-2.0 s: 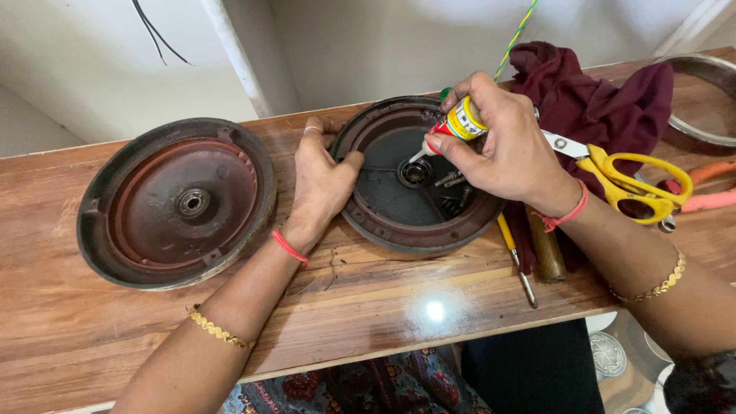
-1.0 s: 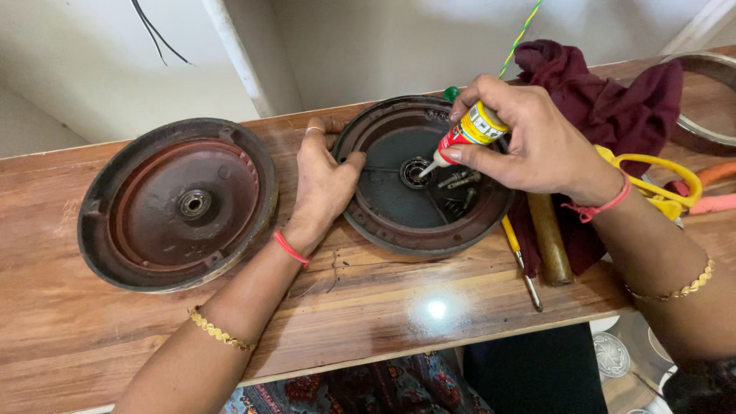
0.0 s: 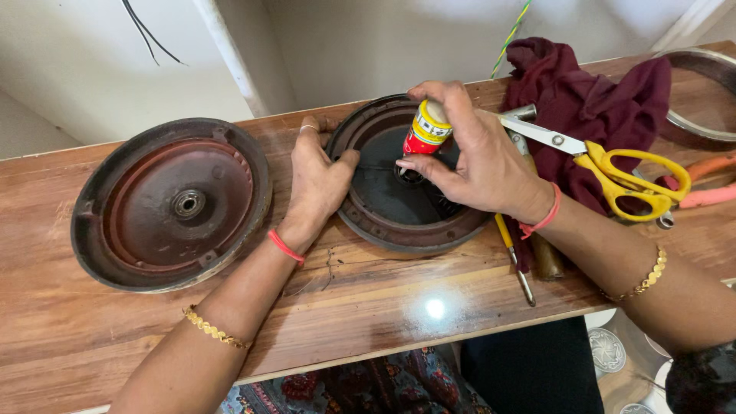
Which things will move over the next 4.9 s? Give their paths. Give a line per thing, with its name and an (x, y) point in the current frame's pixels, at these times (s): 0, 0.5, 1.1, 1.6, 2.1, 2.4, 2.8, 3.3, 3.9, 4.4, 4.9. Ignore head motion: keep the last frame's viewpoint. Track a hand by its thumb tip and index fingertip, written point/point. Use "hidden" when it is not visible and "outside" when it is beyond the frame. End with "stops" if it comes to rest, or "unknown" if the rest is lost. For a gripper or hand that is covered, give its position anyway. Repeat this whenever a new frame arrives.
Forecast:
small red and yellow oil bottle: (427, 131) (439, 116) (429, 134) (446, 121) (448, 132) (446, 127) (435, 138) (429, 142) (441, 139) (457, 100) (431, 131)
left hand: (352, 150)/(333, 125) (352, 152)/(335, 126) (351, 148)/(332, 122) (351, 151)/(333, 125) (351, 149)/(332, 123) (351, 150)/(332, 123) (352, 152)/(332, 127) (350, 152)/(332, 126) (349, 151)/(332, 124) (401, 159)/(376, 105) (417, 166)/(385, 113)
right hand: (402, 164)/(417, 92) (409, 142)/(430, 89) (405, 166)/(417, 112) (423, 147)/(442, 96) (422, 160)/(437, 110) (415, 159)/(436, 103) (410, 169)/(428, 114) (404, 173)/(419, 122) (422, 174)/(429, 123) (429, 118)/(452, 83) (460, 101)/(435, 102)

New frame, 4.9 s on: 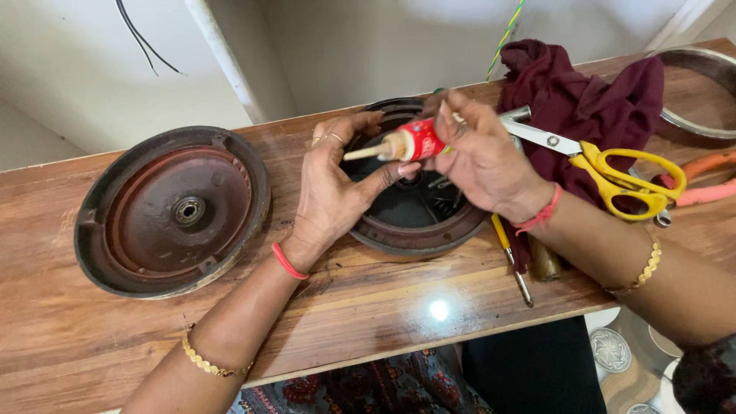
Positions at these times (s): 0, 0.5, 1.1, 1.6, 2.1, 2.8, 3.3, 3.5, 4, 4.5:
small red and yellow oil bottle: (421, 139) (388, 162) (289, 120) (258, 139) (247, 155) (250, 165) stops
yellow-handled scissors: (589, 158) (589, 158) (589, 158) (589, 158) (585, 155) (567, 106) (538, 130) (538, 132) (533, 138) (541, 137)
round motor cover with reddish-brown interior: (187, 210) (187, 210) (182, 213) (153, 221) (143, 223) stops
left hand: (409, 173)/(377, 121) (399, 168)/(386, 144) (300, 161)/(271, 110) (269, 149)/(227, 120) (268, 169)/(205, 110) (360, 140)/(320, 84) (389, 185)/(336, 126) (402, 212)/(360, 144) (395, 219)/(368, 152) (397, 221)/(363, 153)
right hand: (449, 109)/(425, 110) (406, 149)/(399, 158) (412, 148)/(419, 124) (437, 120)/(445, 98) (498, 120)/(500, 94) (461, 133)/(452, 117) (459, 165)/(433, 155) (455, 169)/(440, 164) (448, 170)/(438, 167) (453, 177)/(445, 168)

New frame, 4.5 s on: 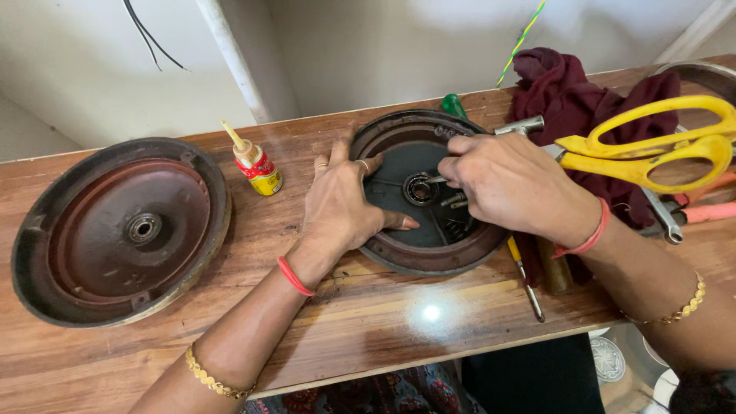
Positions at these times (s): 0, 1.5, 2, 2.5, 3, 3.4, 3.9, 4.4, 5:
yellow-handled scissors: (572, 154) (570, 136) (560, 125) (572, 137) (589, 127) (561, 137) (569, 139) (560, 159) (567, 153)
right hand: (471, 190)/(464, 180) (474, 196)/(467, 185) (465, 193)/(447, 177) (477, 194)/(455, 182) (483, 181)/(473, 171) (466, 194)/(448, 176) (481, 202)/(458, 187) (456, 202)/(450, 193) (463, 188)/(451, 184)

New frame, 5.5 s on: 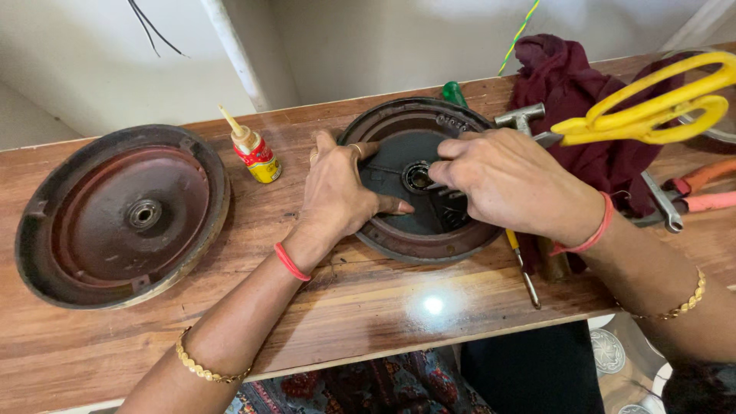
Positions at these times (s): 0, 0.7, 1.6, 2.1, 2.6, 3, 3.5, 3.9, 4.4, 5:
yellow-handled scissors: (569, 132) (560, 108) (565, 136) (556, 110) (559, 138) (576, 153) (567, 167) (569, 153) (553, 143) (577, 135)
right hand: (473, 192)/(448, 176) (477, 182)/(456, 173) (470, 182)/(451, 176) (469, 192)/(443, 178) (464, 192)/(447, 184) (462, 183)/(447, 176) (455, 198)/(441, 187) (450, 176)/(438, 168) (450, 194)/(430, 180) (464, 182)/(455, 177)

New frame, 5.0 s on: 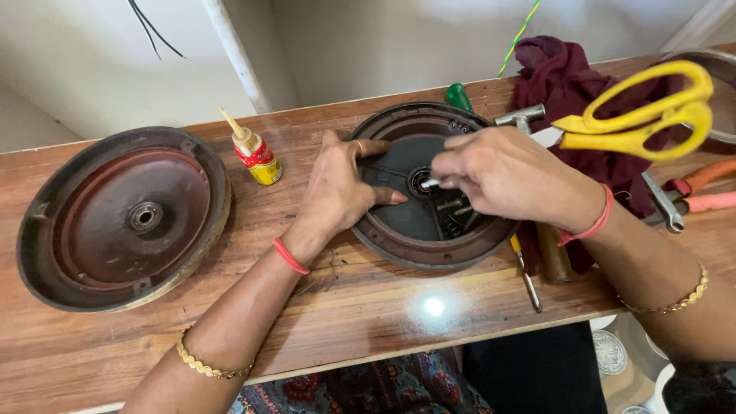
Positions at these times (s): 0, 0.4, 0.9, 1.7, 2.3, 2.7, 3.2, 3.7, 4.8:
yellow-handled scissors: (570, 132) (582, 122) (573, 126) (554, 156) (537, 173) (545, 166) (540, 171) (562, 138) (560, 168)
round motor cover with dark grey interior: (424, 182) (422, 183) (416, 178) (410, 168) (407, 166) (407, 167) (407, 165) (419, 173) (417, 173)
left hand: (400, 203)/(379, 146) (381, 178)/(363, 159) (362, 161)/(351, 147) (358, 162)/(343, 139) (354, 161)/(337, 132) (356, 162)/(340, 135) (355, 160)/(339, 131) (366, 164)/(359, 139) (365, 165)/(354, 142)
right hand: (461, 180)/(452, 175) (467, 170)/(457, 162) (460, 180)/(454, 174) (448, 190)/(435, 182) (423, 177)/(417, 171) (431, 178)/(422, 170) (431, 192)/(412, 174) (456, 187)/(449, 180) (449, 205)/(432, 186)

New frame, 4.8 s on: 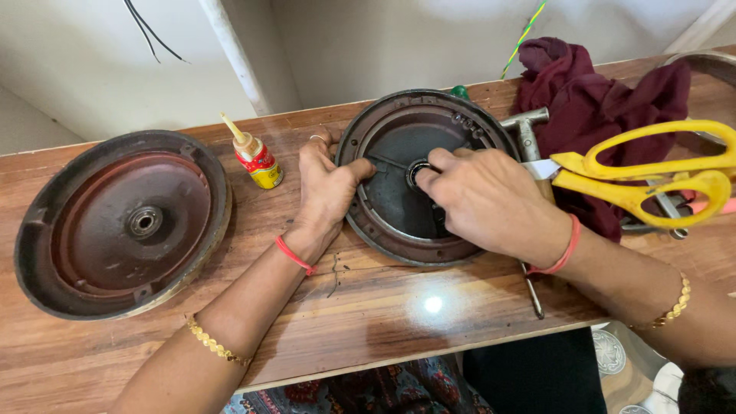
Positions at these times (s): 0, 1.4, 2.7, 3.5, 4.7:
yellow-handled scissors: (567, 170) (552, 180) (554, 164) (560, 176) (560, 179)
left hand: (370, 166)/(359, 143) (365, 166)/(325, 141) (368, 167)/(344, 148) (370, 167)/(343, 145) (372, 165)/(349, 149)
right hand: (454, 207)/(437, 188) (439, 179)/(431, 174) (448, 172)/(436, 166) (450, 170)/(446, 167) (445, 170)/(450, 166)

